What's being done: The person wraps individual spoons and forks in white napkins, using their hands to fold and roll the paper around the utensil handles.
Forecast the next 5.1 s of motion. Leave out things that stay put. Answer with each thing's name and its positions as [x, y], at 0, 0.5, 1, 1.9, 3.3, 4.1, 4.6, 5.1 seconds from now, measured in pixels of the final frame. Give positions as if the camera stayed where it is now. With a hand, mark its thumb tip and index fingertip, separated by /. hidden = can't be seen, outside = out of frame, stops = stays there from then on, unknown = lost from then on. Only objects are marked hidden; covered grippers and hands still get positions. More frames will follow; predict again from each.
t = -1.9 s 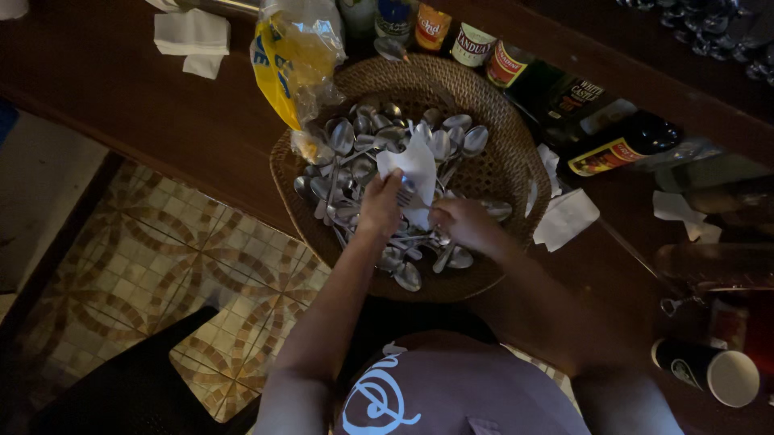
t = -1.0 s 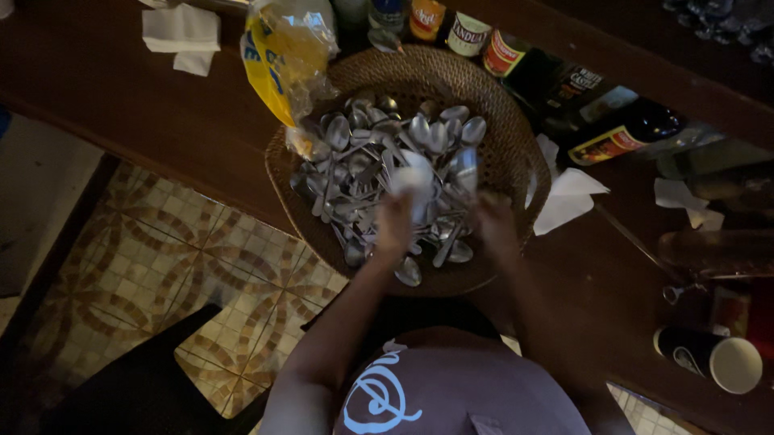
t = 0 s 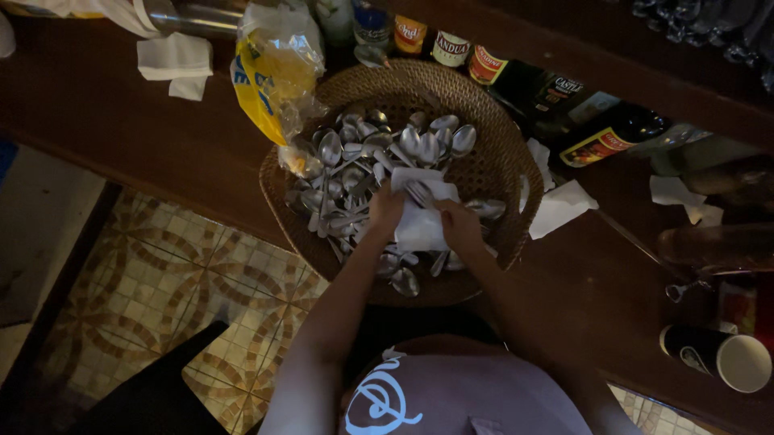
white paper napkin: [422, 213] [420, 215] [425, 208] [422, 213] [398, 203] [397, 215] [402, 208] [426, 206]
metal spoon and fork pair: [433, 203] [433, 204] [483, 231] [485, 229] [463, 199] [453, 189] [455, 177] [476, 185]
left hand: [401, 192]/[399, 186] [398, 181]/[392, 179] [403, 198]/[410, 184] [397, 197]/[410, 191] [366, 200]/[370, 203] [356, 225]/[364, 232] [361, 223]/[370, 228] [387, 221]/[390, 219]
right hand: [445, 212]/[437, 201] [448, 220]/[436, 205] [441, 209]/[429, 194] [442, 219]/[419, 194] [450, 201]/[418, 216] [394, 225]/[384, 213] [402, 233]/[396, 216] [409, 215]/[411, 203]

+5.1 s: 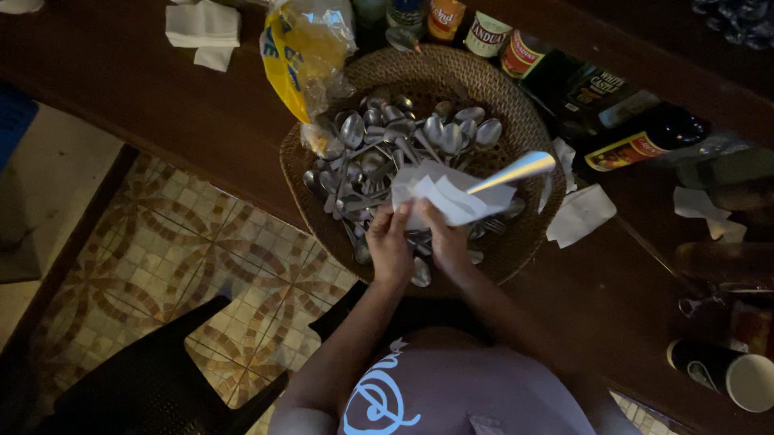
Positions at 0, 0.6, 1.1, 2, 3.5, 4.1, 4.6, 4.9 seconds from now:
white paper napkin: [445, 196] [453, 198] [425, 203] [424, 234] [455, 218] [465, 191] [467, 190] [461, 210]
metal spoon and fork pair: [498, 179] [513, 180] [493, 214] [482, 277] [446, 282] [431, 248] [435, 231] [421, 265]
left hand: [405, 207]/[408, 206] [407, 216]/[413, 210] [379, 203]/[369, 171] [391, 202]/[395, 160] [452, 199]/[446, 206] [432, 226]/[415, 212] [431, 255]/[419, 236] [460, 189]/[448, 180]
right hand: [426, 204]/[430, 193] [437, 202]/[441, 189] [467, 221]/[463, 212] [473, 246]/[463, 239] [443, 180]/[432, 159] [479, 153]/[472, 153] [480, 152]/[470, 147] [457, 171]/[445, 160]

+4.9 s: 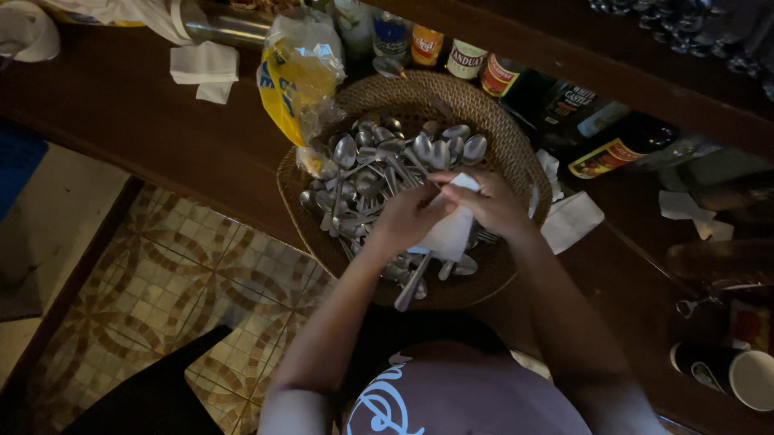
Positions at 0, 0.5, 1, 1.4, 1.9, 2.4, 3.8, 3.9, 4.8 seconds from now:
white paper napkin: [451, 224] [457, 224] [522, 217] [592, 228] [644, 280] [680, 286] [648, 239] [614, 225] [627, 197]
metal spoon and fork pair: [416, 278] [439, 246] [489, 273] [531, 296] [586, 325] [644, 362] hidden hidden [645, 266]
left hand: [449, 203]/[437, 195] [455, 208]/[443, 204] [487, 242]/[509, 218] [573, 255]/[582, 235] [634, 292]/[620, 279] [663, 299]/[655, 285] [648, 269]/[629, 249] [634, 251]/[615, 235] [632, 229]/[624, 206]
right hand: [446, 187]/[434, 177] [456, 192]/[446, 175] [520, 199]/[516, 179] [582, 220]/[584, 198] [682, 252]/[654, 253] [742, 253]/[700, 249] [687, 229]/[691, 187] [694, 234]/[722, 188] [648, 269]/[625, 268]

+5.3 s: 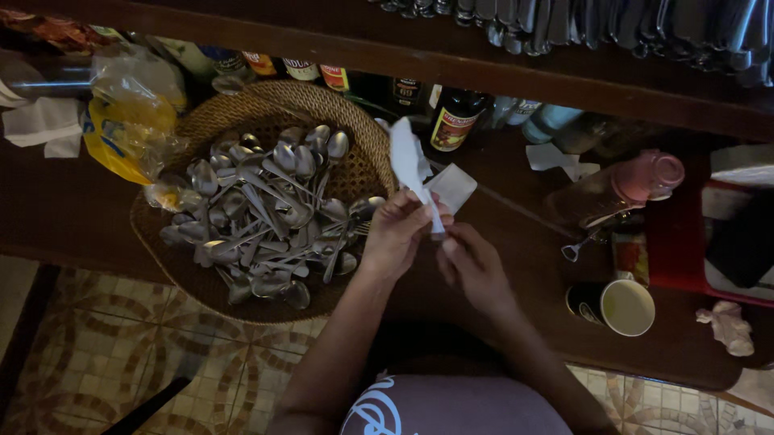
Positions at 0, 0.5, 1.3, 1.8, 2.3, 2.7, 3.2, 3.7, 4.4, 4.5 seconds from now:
white paper napkin: [409, 167] [409, 169] [422, 176] [435, 171] [440, 152] [428, 154] [414, 162] [410, 155] [397, 156] [399, 157]
metal spoon and fork pair: [438, 233] [450, 226] [456, 253] [470, 263] [466, 252] [460, 238] [458, 248] [453, 248] stops
left hand: [430, 208]/[435, 199] [442, 212]/[448, 199] [442, 215]/[453, 215] [458, 205]/[471, 219] [459, 182]/[463, 206] [449, 185]/[461, 205] [439, 184]/[447, 213] [427, 183]/[434, 214] [416, 184]/[428, 214] [419, 185]/[429, 216]
right hand: [450, 241]/[434, 245] [466, 240]/[455, 235] [471, 254]/[457, 256] [479, 258]/[460, 263] [472, 252]/[465, 255] [462, 255]/[453, 254] [459, 263]/[458, 247] [461, 262]/[453, 256] [456, 261]/[455, 244] [459, 261]/[453, 249]

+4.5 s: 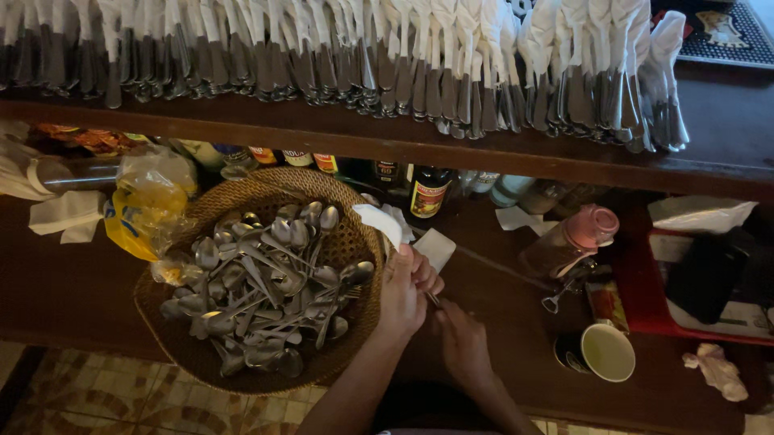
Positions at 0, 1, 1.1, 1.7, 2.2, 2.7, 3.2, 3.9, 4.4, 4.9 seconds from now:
white paper napkin: [381, 225] [382, 225] [381, 225] [385, 217] [399, 219] [463, 241] [468, 207] [458, 191] [417, 212] [432, 206]
metal spoon and fork pair: [432, 298] [435, 291] [435, 289] [430, 298] [434, 296] [447, 284] [447, 313] [448, 311] [422, 288] [434, 292]
left hand: [399, 246]/[410, 273] [413, 253]/[429, 264] [412, 254]/[429, 265] [404, 248]/[420, 261] [425, 260]/[440, 252] [453, 286]/[462, 276] [436, 321]/[459, 329] [440, 319]/[459, 320] [437, 312]/[435, 297] [436, 317]/[431, 310]
right hand: [441, 314]/[435, 304] [446, 311]/[432, 305] [446, 310]/[434, 303] [443, 314]/[439, 306] [450, 311]/[434, 313] [454, 281]/[443, 262] [465, 246]/[444, 255] [460, 233]/[451, 249] [418, 249]/[409, 267] [431, 247]/[411, 259]

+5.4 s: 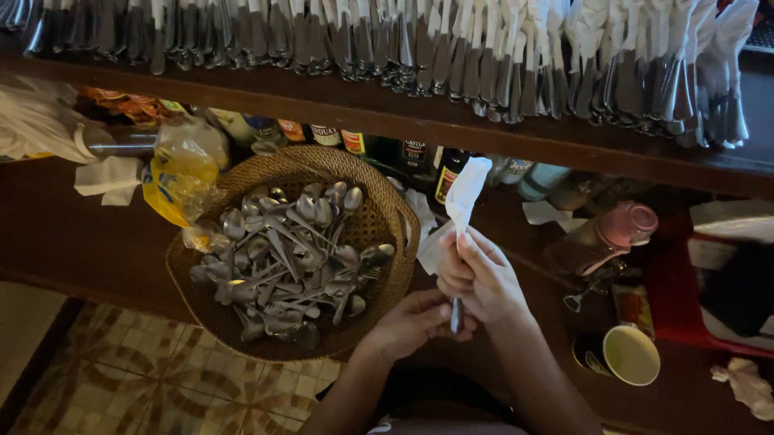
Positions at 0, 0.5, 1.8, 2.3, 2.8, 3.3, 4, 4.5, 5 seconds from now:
white paper napkin: [467, 193] [472, 187] outside hidden hidden hidden hidden hidden hidden
metal spoon and fork pair: [457, 304] [465, 296] [754, 181] hidden hidden hidden hidden hidden hidden
white paper napkin: [434, 248] [434, 248] [434, 248] [466, 177] [451, 199] [273, 281] [291, 283] [496, 286] [566, 285]
left hand: [448, 303]/[466, 306] [458, 312]/[471, 302] [437, 223]/[425, 204] [437, 213]/[430, 216] [408, 232]/[409, 235] [366, 277]/[372, 273] [339, 281]/[348, 278] [308, 209]/[296, 200] [458, 253]/[453, 244]
right hand: [470, 235]/[448, 245] [478, 232]/[461, 246] [746, 183]/[729, 194] [745, 96]/[747, 91] [459, 240]/[454, 226] [376, 272]/[374, 259] [415, 271]/[411, 274] [556, 303]/[556, 303] [611, 305]/[615, 300]

